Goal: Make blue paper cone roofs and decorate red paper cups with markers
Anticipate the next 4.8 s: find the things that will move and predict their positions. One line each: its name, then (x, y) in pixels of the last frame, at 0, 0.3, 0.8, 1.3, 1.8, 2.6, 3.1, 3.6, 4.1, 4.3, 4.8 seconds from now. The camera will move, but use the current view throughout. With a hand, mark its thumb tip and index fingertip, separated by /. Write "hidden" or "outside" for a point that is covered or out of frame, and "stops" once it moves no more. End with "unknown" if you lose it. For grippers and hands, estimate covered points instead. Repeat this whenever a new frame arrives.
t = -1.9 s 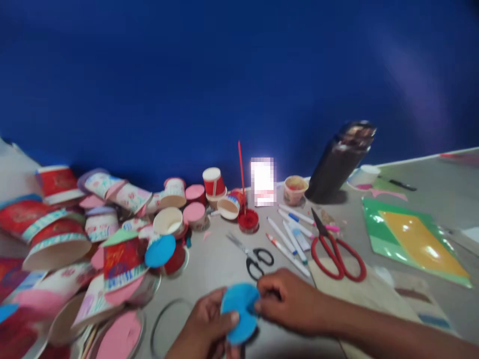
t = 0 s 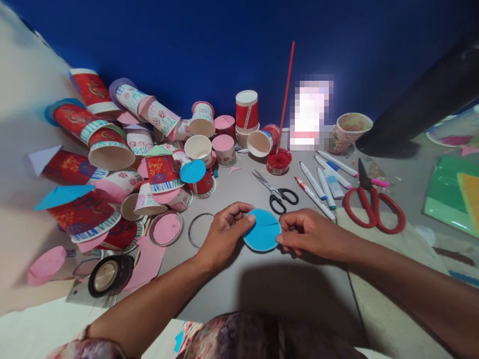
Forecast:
blue paper circle cone: (262, 230) (263, 230) (266, 230) (267, 237) (268, 246) (266, 238) (259, 225) stops
small white glue tube: (335, 185) (335, 185) (335, 185) (335, 185) (335, 185) (335, 185) (335, 185) (331, 180) (327, 175) (327, 178) (295, 206)
left hand: (260, 219)/(257, 216) (261, 218)/(255, 221) (259, 221)/(258, 224) (260, 228)/(262, 233) (264, 232)/(266, 231) (260, 227)/(257, 225) (246, 223)/(249, 215) (253, 233)/(259, 227) (253, 232)/(259, 227) (255, 233)/(259, 228) (260, 236)/(260, 221)
right hand: (272, 241)/(287, 244) (274, 229)/(284, 234) (277, 218)/(283, 227) (275, 225)/(276, 230) (276, 232)/(277, 237) (276, 229)/(276, 230) (288, 210)/(289, 213) (328, 175)/(334, 183) (326, 180)/(341, 191) (327, 179)/(340, 187) (294, 208)/(289, 203)

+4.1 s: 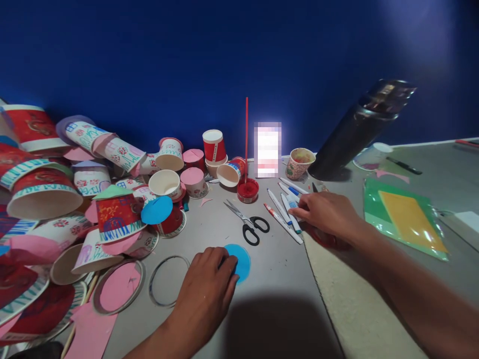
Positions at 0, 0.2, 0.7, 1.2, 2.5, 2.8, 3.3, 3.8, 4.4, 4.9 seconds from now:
blue paper circle cone: (237, 262) (237, 264) (240, 264) (238, 264) (239, 266) (242, 265) (240, 264) (241, 266) (240, 264) (240, 275)
small white glue tube: (293, 203) (293, 206) (267, 243) (252, 266) (248, 254) (253, 239) (249, 245) (254, 253) (263, 229) (247, 234)
left hand: (230, 274)/(237, 267) (233, 276)/(237, 269) (238, 279)/(237, 259) (239, 279)/(237, 264) (241, 280)/(238, 270) (241, 280)/(237, 271) (240, 280)/(237, 269) (241, 280)/(237, 270) (239, 279)/(232, 250) (230, 271)/(236, 259)
right hand: (292, 208)/(306, 218) (293, 207)/(305, 214) (267, 243)/(262, 238) (247, 266)/(246, 261) (243, 252)/(245, 246) (244, 243)/(247, 235) (244, 246)/(246, 240) (249, 254)/(252, 247) (259, 231)/(257, 223) (257, 240)/(257, 235)

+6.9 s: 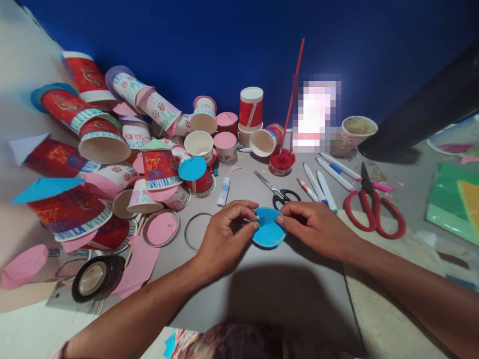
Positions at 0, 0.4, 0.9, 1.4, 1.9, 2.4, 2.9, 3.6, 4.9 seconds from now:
blue paper circle cone: (267, 227) (266, 231) (266, 234) (266, 237) (266, 236) (265, 236) (277, 214) (274, 225) (270, 234)
left hand: (257, 223)/(256, 225) (256, 223)/(254, 223) (258, 224)/(258, 216) (261, 225)/(256, 232) (261, 225)/(256, 234) (262, 228)/(258, 235) (253, 216)/(248, 200) (268, 229)/(264, 231) (272, 240)/(274, 241)
right hand: (277, 218)/(289, 231) (276, 225)/(286, 235) (275, 228)/(285, 238) (275, 230)/(286, 240) (274, 230)/(286, 240) (273, 228)/(282, 238) (291, 211)/(287, 214) (285, 199)/(285, 221) (275, 221)/(285, 231)

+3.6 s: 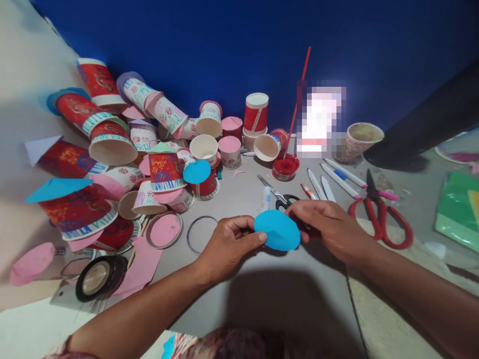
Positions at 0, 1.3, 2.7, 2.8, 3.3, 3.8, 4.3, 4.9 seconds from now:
blue paper circle cone: (277, 230) (273, 239) (270, 237) (270, 237) (272, 226) (263, 217) stops
left hand: (271, 235)/(268, 236) (276, 246)/(277, 247) (273, 236)/(276, 239) (271, 231)/(274, 238) (270, 233)/(271, 237) (254, 215)/(251, 211) (283, 257)/(271, 275) (216, 267)/(217, 295)
right hand: (290, 204)/(288, 227) (279, 227)/(289, 237) (278, 242)/(291, 246) (278, 240)/(291, 244) (283, 221)/(296, 233) (287, 208)/(291, 209) (291, 211)/(290, 212) (287, 224)/(284, 225)

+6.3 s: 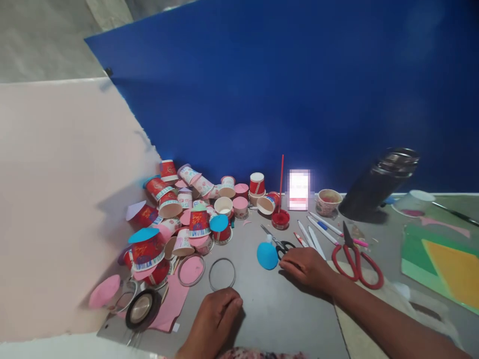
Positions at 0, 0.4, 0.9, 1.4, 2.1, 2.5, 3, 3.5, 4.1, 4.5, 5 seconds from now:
left hand: (240, 296)/(237, 318) (228, 293)/(230, 297) (225, 292)/(228, 297) (249, 295)/(251, 298) (233, 290)/(239, 292) (230, 285)/(234, 285) (230, 279)/(234, 279) (233, 282)/(236, 281) (232, 283)/(235, 282) (233, 285)/(236, 286) (233, 289)/(236, 290)
right hand: (281, 262)/(283, 267) (284, 262)/(284, 269) (286, 265)/(286, 267) (287, 263)/(288, 264) (287, 263)/(287, 264) (284, 256)/(286, 261) (283, 251)/(288, 260) (288, 247)/(291, 256) (287, 252)/(290, 261) (288, 255)/(290, 261) (290, 259)/(290, 262)

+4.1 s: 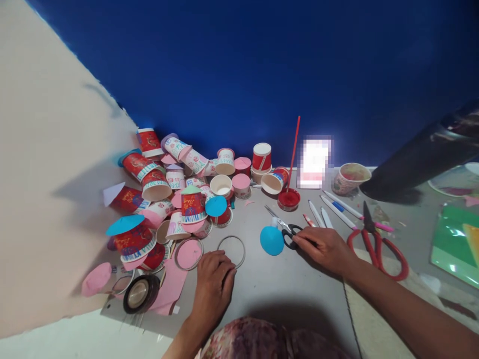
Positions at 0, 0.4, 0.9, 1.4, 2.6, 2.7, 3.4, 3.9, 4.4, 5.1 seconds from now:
red paper cup: (262, 157) (262, 157) (262, 157) (262, 157) (264, 151) (264, 151) (262, 150) (262, 144) (277, 178) (256, 213)
red paper cup: hidden hidden hidden hidden hidden hidden hidden hidden (304, 193) (393, 204)
left hand: (231, 268)/(235, 268) (232, 271)/(236, 273) (233, 274)/(236, 276) (225, 267)/(231, 266) (271, 152)/(261, 140) (271, 151)/(261, 140) (266, 146)/(258, 139) (268, 141)/(261, 136) (269, 163)/(261, 159) (243, 204)/(245, 203)
right hand: (295, 238)/(296, 246) (296, 242)/(296, 245) (297, 246)/(296, 246) (291, 240)/(293, 247) (290, 235)/(296, 243) (290, 235)/(296, 243) (290, 233)/(294, 241) (290, 234)/(294, 240) (302, 227)/(295, 222) unknown

